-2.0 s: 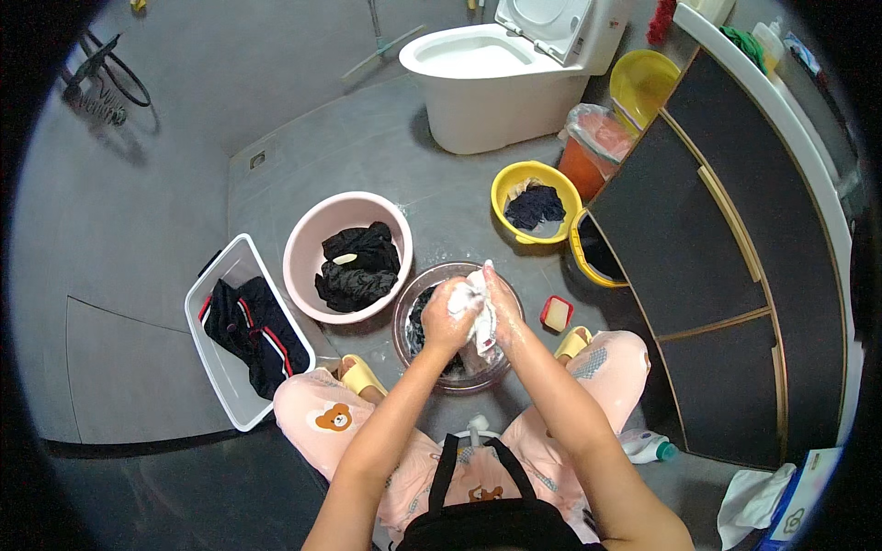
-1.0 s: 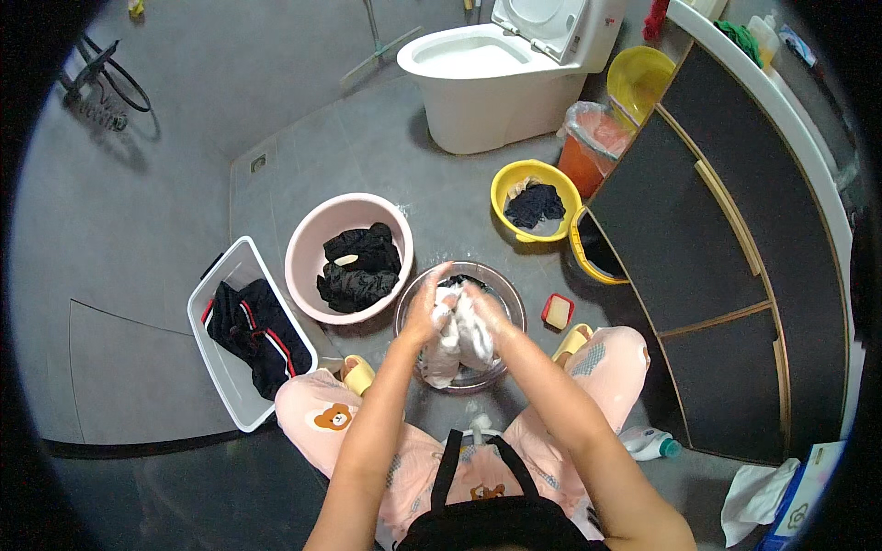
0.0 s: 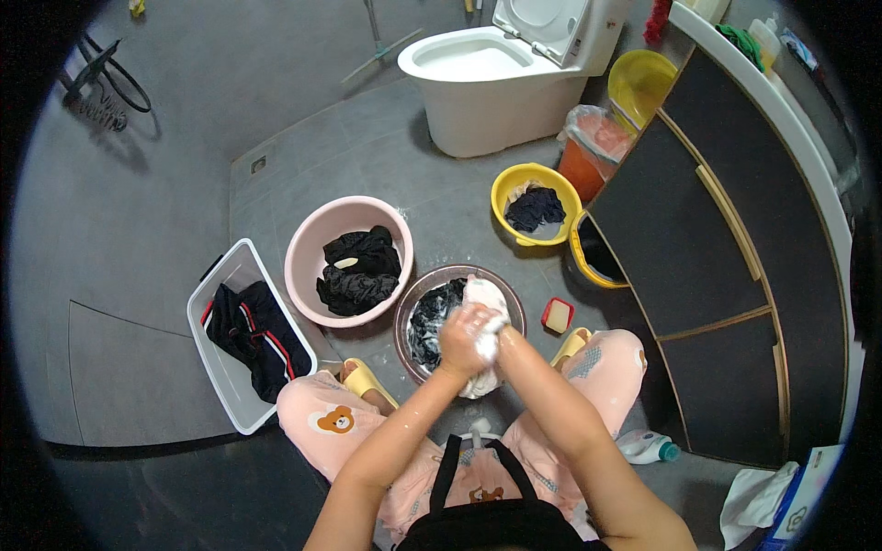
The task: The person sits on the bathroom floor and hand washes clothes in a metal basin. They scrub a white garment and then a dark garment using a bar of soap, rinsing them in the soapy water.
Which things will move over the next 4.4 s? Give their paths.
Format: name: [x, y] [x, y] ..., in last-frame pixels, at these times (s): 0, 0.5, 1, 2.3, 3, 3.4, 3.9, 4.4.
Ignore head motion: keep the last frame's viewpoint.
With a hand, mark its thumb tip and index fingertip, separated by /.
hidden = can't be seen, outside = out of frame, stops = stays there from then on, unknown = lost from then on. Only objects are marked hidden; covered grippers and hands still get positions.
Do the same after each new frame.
pale pink and white garment: [484, 331] [456, 348] [442, 347] [474, 315] [474, 331] [451, 333] [433, 312] [463, 316]
left hand: [495, 328]/[494, 318] [455, 308]/[450, 311] [442, 299]/[447, 270] [496, 330]/[484, 321] [483, 323]/[472, 324] [458, 314]/[458, 279] [418, 288]/[417, 263] [474, 317]/[456, 307]
right hand: [469, 287]/[455, 293] [458, 301]/[444, 306] [452, 290]/[440, 305] [478, 276]/[470, 283] [478, 287]/[473, 305] [471, 276]/[450, 288] [453, 308]/[447, 297] [464, 288]/[456, 291]

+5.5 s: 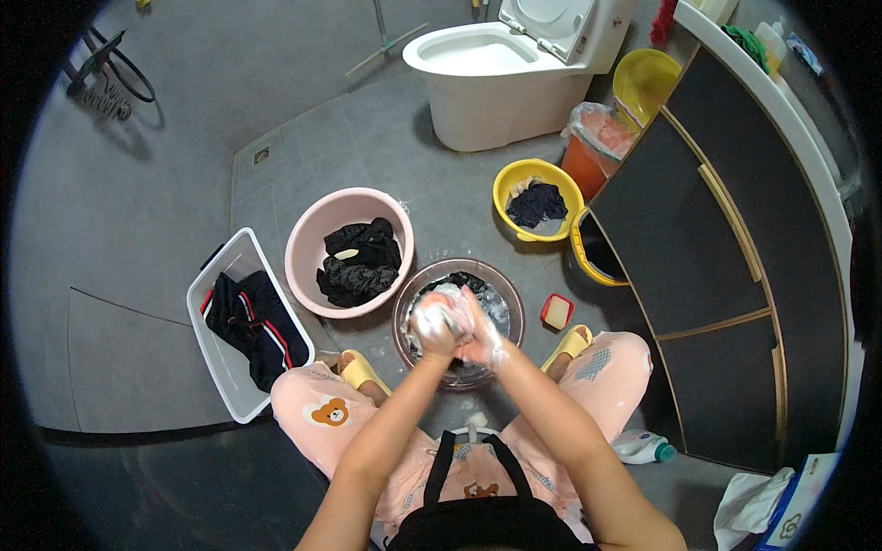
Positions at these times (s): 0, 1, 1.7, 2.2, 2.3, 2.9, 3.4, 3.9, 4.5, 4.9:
pale pink and white garment: [444, 322] [464, 297] [479, 298] [461, 307] [463, 307] [466, 326] [453, 329] [442, 340] [473, 298] [454, 317]
left hand: [436, 309]/[441, 308] [459, 306]/[447, 276] [484, 329]/[472, 304] [460, 294]/[450, 292] [448, 292]/[446, 295] [456, 307]/[458, 299] [459, 302]/[453, 308] [422, 287]/[416, 299] [476, 328]/[466, 302] [471, 320]/[463, 296]
right hand: [462, 288]/[430, 305] [468, 294]/[455, 289] [486, 285]/[472, 280] [468, 287]/[460, 283] [457, 292]/[453, 288] [474, 280]/[474, 292] [462, 277]/[457, 300] [431, 317]/[440, 324] [501, 263]/[480, 260] [485, 286]/[472, 282]

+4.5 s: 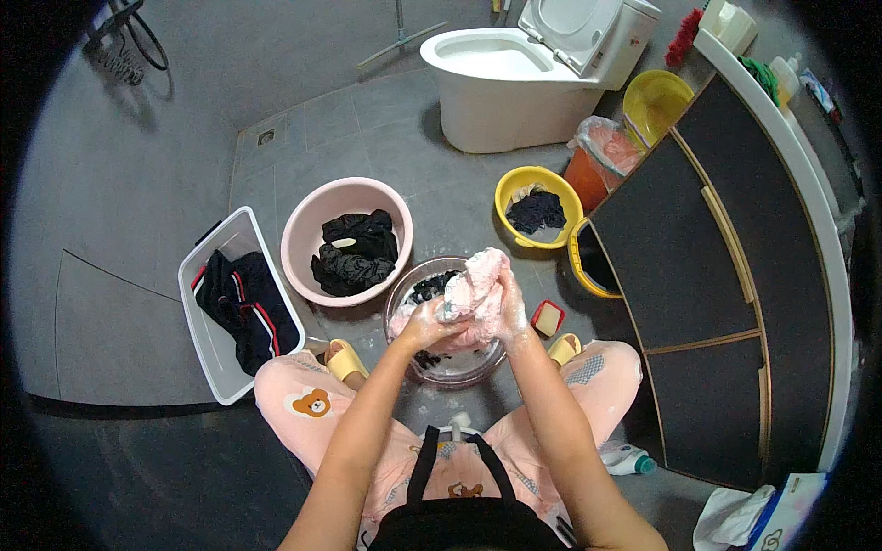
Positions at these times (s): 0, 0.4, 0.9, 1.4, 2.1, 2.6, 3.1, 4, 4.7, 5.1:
pale pink and white garment: [464, 299] [445, 316] [435, 333] [449, 333] [448, 327] [468, 297] [453, 299] [454, 309] [462, 322] [452, 323]
left hand: [466, 329]/[457, 302] [462, 320]/[455, 296] [449, 299]/[445, 300] [472, 320]/[462, 319] [463, 307]/[452, 281] [431, 298]/[427, 281] [468, 312]/[460, 305] [429, 302]/[449, 289] [486, 335]/[487, 326] [461, 308]/[447, 301]
right hand: [496, 265]/[475, 262] [477, 288]/[465, 283] [448, 304]/[438, 298] [465, 284]/[457, 297] [467, 294]/[472, 272] [493, 279]/[495, 264] [455, 294]/[450, 285] [468, 277]/[456, 271] [473, 280]/[459, 273] [462, 290]/[448, 295]

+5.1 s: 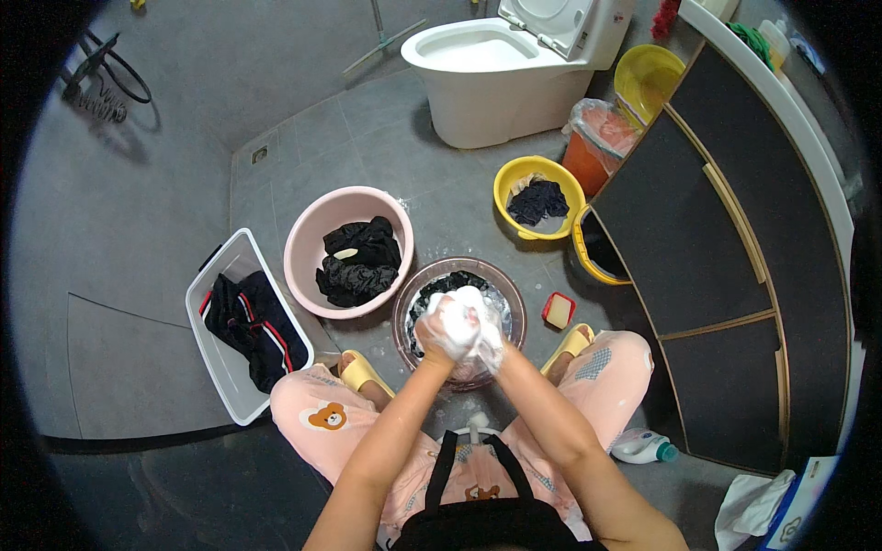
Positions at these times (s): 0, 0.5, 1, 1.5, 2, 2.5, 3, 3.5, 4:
pale pink and white garment: [462, 328] [464, 326] [452, 311] [451, 310] [456, 304] [486, 285] [435, 302] [456, 286] [460, 306]
left hand: [469, 313]/[455, 307] [475, 322]/[476, 299] [439, 296]/[450, 286] [426, 301]/[439, 289] [406, 301]/[427, 283] [442, 301]/[483, 313] [436, 304]/[454, 293] [454, 289]/[475, 281] [446, 292]/[460, 282]
right hand: [469, 294]/[456, 301] [507, 276]/[476, 276] [446, 324]/[467, 286] [471, 309]/[472, 300] [503, 289]/[494, 284] [511, 280]/[502, 271] [451, 344]/[468, 301] [480, 320]/[482, 299] [487, 325]/[471, 314]

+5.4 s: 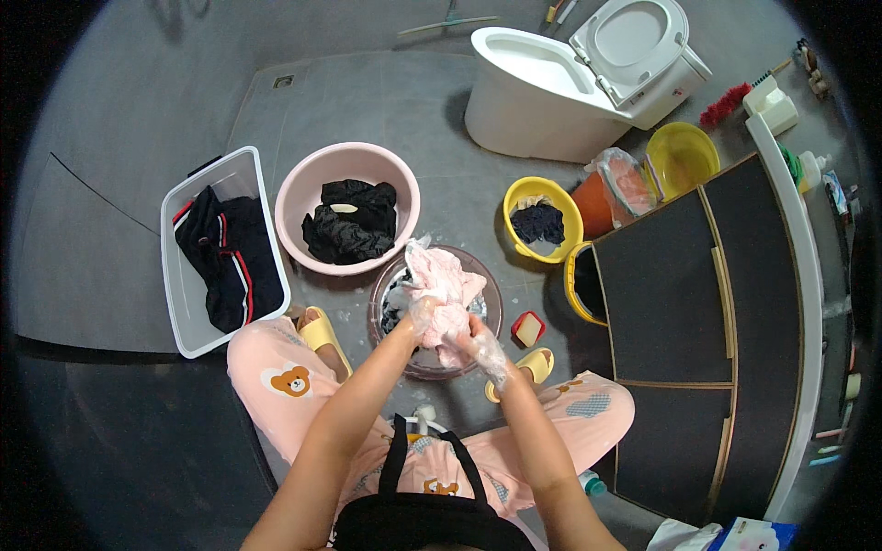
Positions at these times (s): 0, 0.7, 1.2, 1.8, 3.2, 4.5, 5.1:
pale pink and white garment: [442, 296] [449, 338] [433, 338] [387, 254] [366, 181] stops
wet black garment: [395, 307] [395, 307] [395, 307] [395, 307] [432, 291] [446, 297] [438, 308]
left hand: [447, 303]/[459, 302] [465, 327]/[452, 328] [457, 344]/[449, 315] [399, 245]/[392, 238] [450, 323]/[442, 305] [416, 326]/[421, 302] [425, 330]/[421, 299]
right hand: [450, 333]/[460, 312] [469, 309]/[465, 305] [456, 306]/[461, 309] [459, 301]/[458, 298] [470, 322]/[459, 324] [469, 319]/[477, 308] [433, 330]/[449, 311]

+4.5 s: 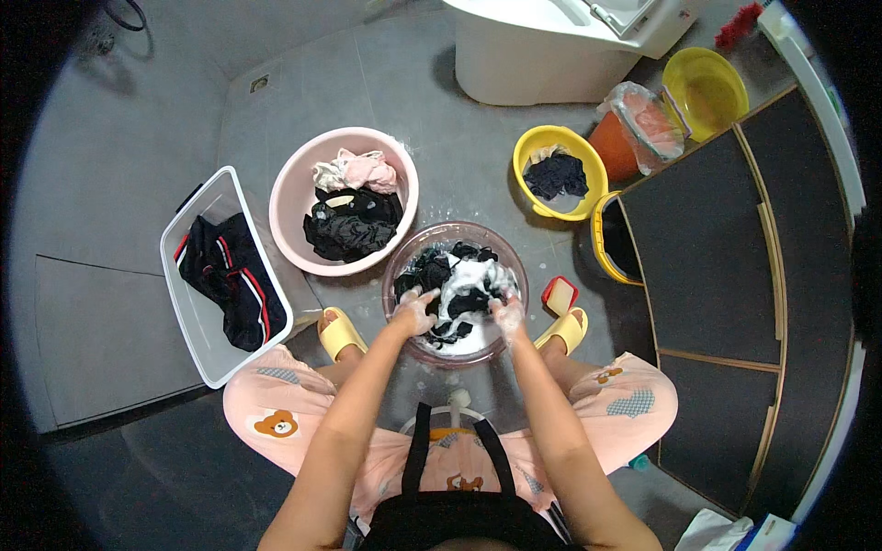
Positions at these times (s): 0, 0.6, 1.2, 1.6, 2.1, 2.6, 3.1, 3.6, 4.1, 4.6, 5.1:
wet black garment: [453, 288] [452, 297] [449, 287] [445, 287] [450, 291] [449, 297] [437, 317] [436, 301] [443, 288] [449, 308] [454, 313]
left hand: [430, 320]/[431, 294] [443, 319]/[435, 287] [436, 296]/[425, 278] [409, 305]/[420, 310] [425, 302]/[416, 293] [400, 289]/[393, 283] [424, 301]/[427, 301] [438, 286]/[446, 277] [468, 350]/[469, 328] [427, 295]/[440, 294] [431, 289]/[431, 262]
right hand: [487, 301]/[494, 287] [452, 317]/[466, 293] [478, 312]/[476, 294] [467, 338]/[471, 337] [484, 291]/[493, 290] [506, 299]/[510, 297] [465, 325]/[464, 316] [461, 312]/[470, 300] [475, 293]/[478, 292] [450, 370]/[443, 368] [459, 301]/[458, 296]

